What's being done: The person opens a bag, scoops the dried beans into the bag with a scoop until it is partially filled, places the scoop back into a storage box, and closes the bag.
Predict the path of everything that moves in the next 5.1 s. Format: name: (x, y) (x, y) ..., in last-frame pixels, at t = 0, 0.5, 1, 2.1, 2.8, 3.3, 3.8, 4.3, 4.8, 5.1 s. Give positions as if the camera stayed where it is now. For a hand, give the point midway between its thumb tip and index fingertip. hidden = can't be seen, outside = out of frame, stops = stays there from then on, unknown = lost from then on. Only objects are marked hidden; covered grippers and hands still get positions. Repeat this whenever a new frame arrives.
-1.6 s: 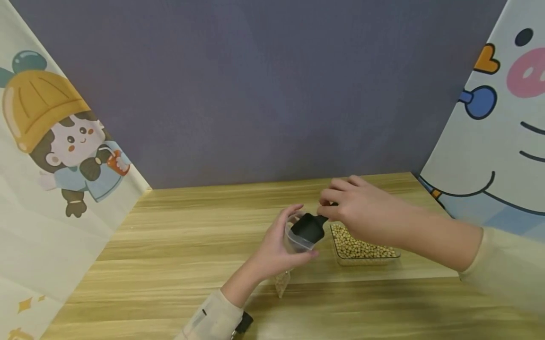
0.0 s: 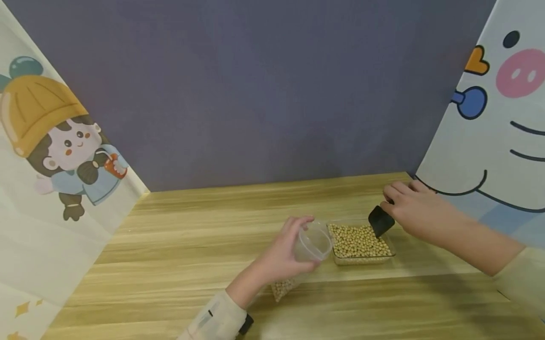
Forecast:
clear plastic zip bag: (300, 257) (294, 255) (281, 251) (299, 252) (296, 255) (294, 250) stops
black plastic scoop: (383, 218) (374, 225) (360, 231) (366, 225) (322, 222) (347, 203) (392, 221) (389, 230) (381, 241) (371, 244)
left hand: (318, 243) (308, 241) (282, 227) (314, 238) (319, 232) stops
right hand: (399, 212) (394, 222) (375, 232) (385, 225) (347, 213) (372, 197) (410, 211) (405, 221) (401, 241) (388, 247)

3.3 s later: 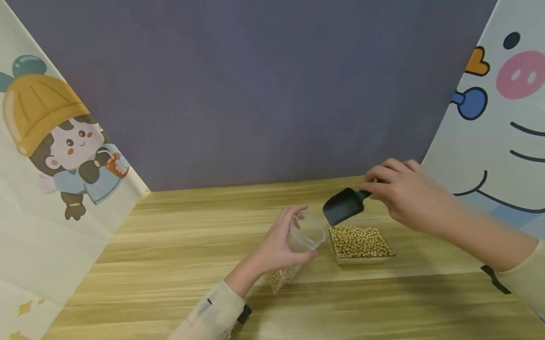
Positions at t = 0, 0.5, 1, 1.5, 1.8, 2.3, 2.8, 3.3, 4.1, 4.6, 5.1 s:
black plastic scoop: (348, 203) (393, 221) (390, 230) (382, 241) (371, 244) (363, 244) stops
right hand: (373, 196) (411, 211) (406, 221) (402, 241) (389, 247) (381, 248) stops

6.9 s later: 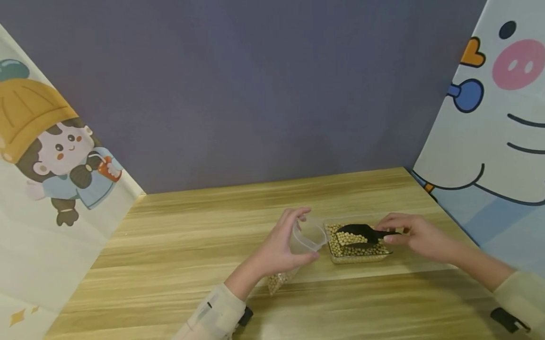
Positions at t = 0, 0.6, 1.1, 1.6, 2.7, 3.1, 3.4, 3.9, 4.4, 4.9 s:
black plastic scoop: (363, 235) (341, 218) (331, 208) (383, 220) (354, 233) (358, 235) (365, 231) (367, 203) (332, 212) (324, 214)
right hand: (383, 235) (363, 211) (362, 198) (404, 214) (368, 233) (376, 233) (384, 230) (390, 200) (354, 204) (354, 202)

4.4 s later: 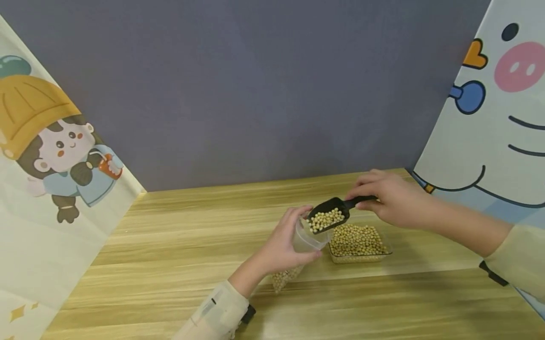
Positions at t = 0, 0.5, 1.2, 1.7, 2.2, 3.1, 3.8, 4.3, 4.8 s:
black plastic scoop: (332, 212) (325, 214) (389, 229) (375, 239) (365, 243) (370, 235) (340, 201) (328, 206) (390, 211)
left hand: (320, 231) (316, 229) (313, 228) (311, 228) (311, 228) (313, 228) (314, 228) (312, 228) (307, 227)
right hand: (354, 205) (355, 203) (412, 220) (396, 235) (380, 245) (390, 235) (365, 196) (358, 198) (409, 204)

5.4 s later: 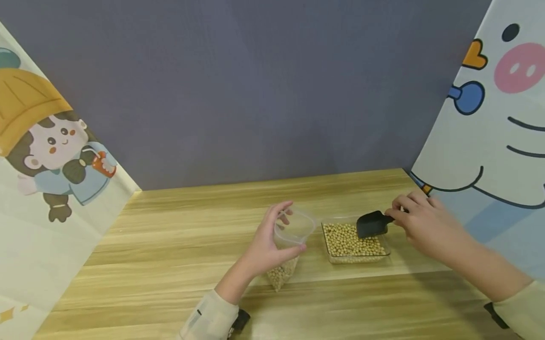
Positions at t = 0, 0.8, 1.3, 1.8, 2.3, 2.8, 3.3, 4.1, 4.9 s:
black plastic scoop: (376, 223) (360, 229) (351, 231) (357, 230) (358, 205) (311, 214) (326, 206) (379, 224) (363, 238)
right hand: (397, 221) (375, 228) (367, 231) (375, 229) (378, 205) (337, 204) (354, 200) (401, 217) (378, 240)

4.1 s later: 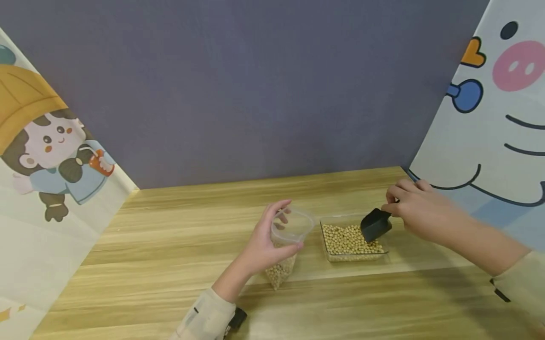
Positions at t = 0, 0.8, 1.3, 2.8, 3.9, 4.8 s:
black plastic scoop: (378, 223) (362, 237) (352, 238) (312, 214) (381, 215) (359, 228)
right hand: (400, 215) (377, 238) (366, 240) (339, 205) (399, 210) (376, 229)

